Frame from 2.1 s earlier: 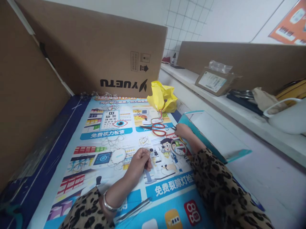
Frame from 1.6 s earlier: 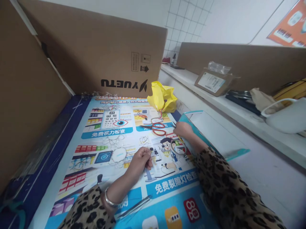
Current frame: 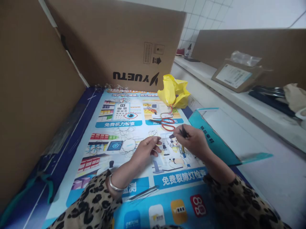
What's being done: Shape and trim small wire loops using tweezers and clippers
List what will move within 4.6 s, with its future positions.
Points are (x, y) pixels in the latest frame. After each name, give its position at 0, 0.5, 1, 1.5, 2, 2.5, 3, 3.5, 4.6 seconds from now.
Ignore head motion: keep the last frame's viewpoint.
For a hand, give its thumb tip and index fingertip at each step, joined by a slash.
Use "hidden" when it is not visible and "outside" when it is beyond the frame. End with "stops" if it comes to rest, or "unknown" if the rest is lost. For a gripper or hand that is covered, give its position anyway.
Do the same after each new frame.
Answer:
yellow-handled pliers: (184, 132) (160, 129) (147, 124) (146, 126) (146, 126) (143, 127) (150, 137) (142, 153) (136, 137)
short thin wire piece: (161, 138) (145, 126) (134, 123) (135, 126) (136, 126) (137, 124) (126, 119) (124, 116) (127, 120)
left hand: (158, 139)/(161, 140) (142, 129)/(145, 130) (131, 125)/(134, 125) (135, 126)/(133, 127) (136, 126)/(134, 127) (137, 124)/(140, 126) (121, 113)/(125, 117) (120, 112)/(124, 115) (122, 116)/(124, 118)
right hand: (176, 132)/(178, 135) (152, 130)/(154, 129) (139, 127)/(142, 126) (137, 126)/(140, 126) (138, 125)/(140, 126) (136, 128)/(139, 127) (143, 136)/(142, 137) (139, 156)/(138, 151) (136, 134)/(130, 145)

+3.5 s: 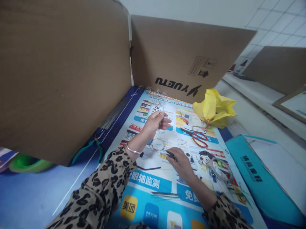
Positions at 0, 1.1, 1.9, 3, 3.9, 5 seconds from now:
yellow-handled pliers: (171, 155) (179, 138) (177, 138) (175, 139) (173, 139) (175, 136)
short thin wire piece: (167, 116) (179, 120) (177, 122) (178, 115) (173, 125) (176, 121)
left hand: (165, 112)/(166, 116) (177, 116)/(176, 118) (175, 118)/(176, 120) (172, 113)/(173, 115) (176, 118)/(178, 119) (175, 120)/(179, 121)
right hand: (168, 157)/(167, 152) (181, 135)/(171, 143) (177, 137)/(170, 145) (174, 138)/(170, 146) (175, 135)/(169, 146) (178, 132)/(171, 141)

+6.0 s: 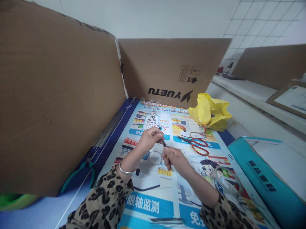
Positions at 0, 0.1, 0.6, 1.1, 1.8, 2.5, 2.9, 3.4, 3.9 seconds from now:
short thin wire piece: (162, 137) (161, 138) (157, 135) (162, 136) (162, 141) (155, 145) (158, 142) (158, 143) (158, 145)
left hand: (164, 135)/(162, 135) (164, 136)/(161, 136) (157, 135)/(158, 136) (161, 138)/(160, 140) (162, 143)/(161, 146) (155, 149)/(153, 148) (156, 146)/(155, 148) (161, 146)/(157, 147) (160, 147)/(156, 148)
right hand: (164, 148)/(164, 157) (164, 149)/(164, 158) (165, 150)/(170, 156) (167, 146)/(171, 152) (166, 148)/(168, 154) stops

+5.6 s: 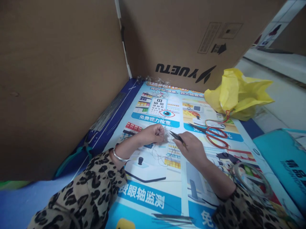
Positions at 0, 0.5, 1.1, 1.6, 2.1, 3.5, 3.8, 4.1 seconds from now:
yellow-handled pliers: (177, 137) (175, 141) (173, 142) (172, 142) (173, 142) (178, 143) (183, 142) (179, 141)
right hand: (175, 140)/(177, 139) (175, 143)/(180, 142) (175, 145)/(179, 141) (174, 146)/(179, 142) (174, 146)/(177, 140) (180, 146)/(181, 139) (183, 146)/(184, 138) (180, 146)/(182, 140)

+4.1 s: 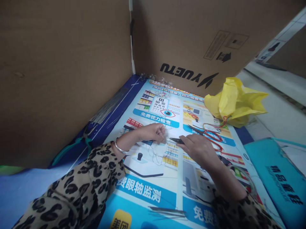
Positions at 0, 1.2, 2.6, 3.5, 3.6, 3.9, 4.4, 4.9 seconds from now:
yellow-handled pliers: (178, 141) (174, 144) (171, 145) (172, 147) (175, 144) (194, 137) (184, 139) (171, 145)
right hand: (179, 145)/(181, 140) (175, 148)/(180, 145) (170, 149)/(177, 149) (172, 150)/(176, 149) (176, 148)/(176, 145) (200, 129)/(186, 133) (184, 140)/(181, 135) (178, 145)/(173, 141)

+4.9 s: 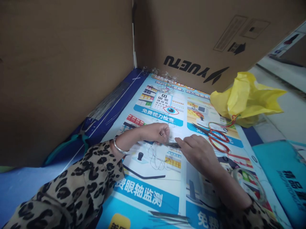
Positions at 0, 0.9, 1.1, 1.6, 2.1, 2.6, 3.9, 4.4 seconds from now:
yellow-handled pliers: (175, 145) (176, 146) (184, 143) (177, 143) (175, 143) (175, 144) (175, 146) (173, 149)
left hand: (166, 143)/(168, 137) (164, 142)/(166, 135) (165, 141)/(166, 134) (166, 138)/(166, 133) (165, 140)/(167, 134) (165, 141)/(167, 134) (164, 141)/(167, 135) (164, 151)/(167, 144)

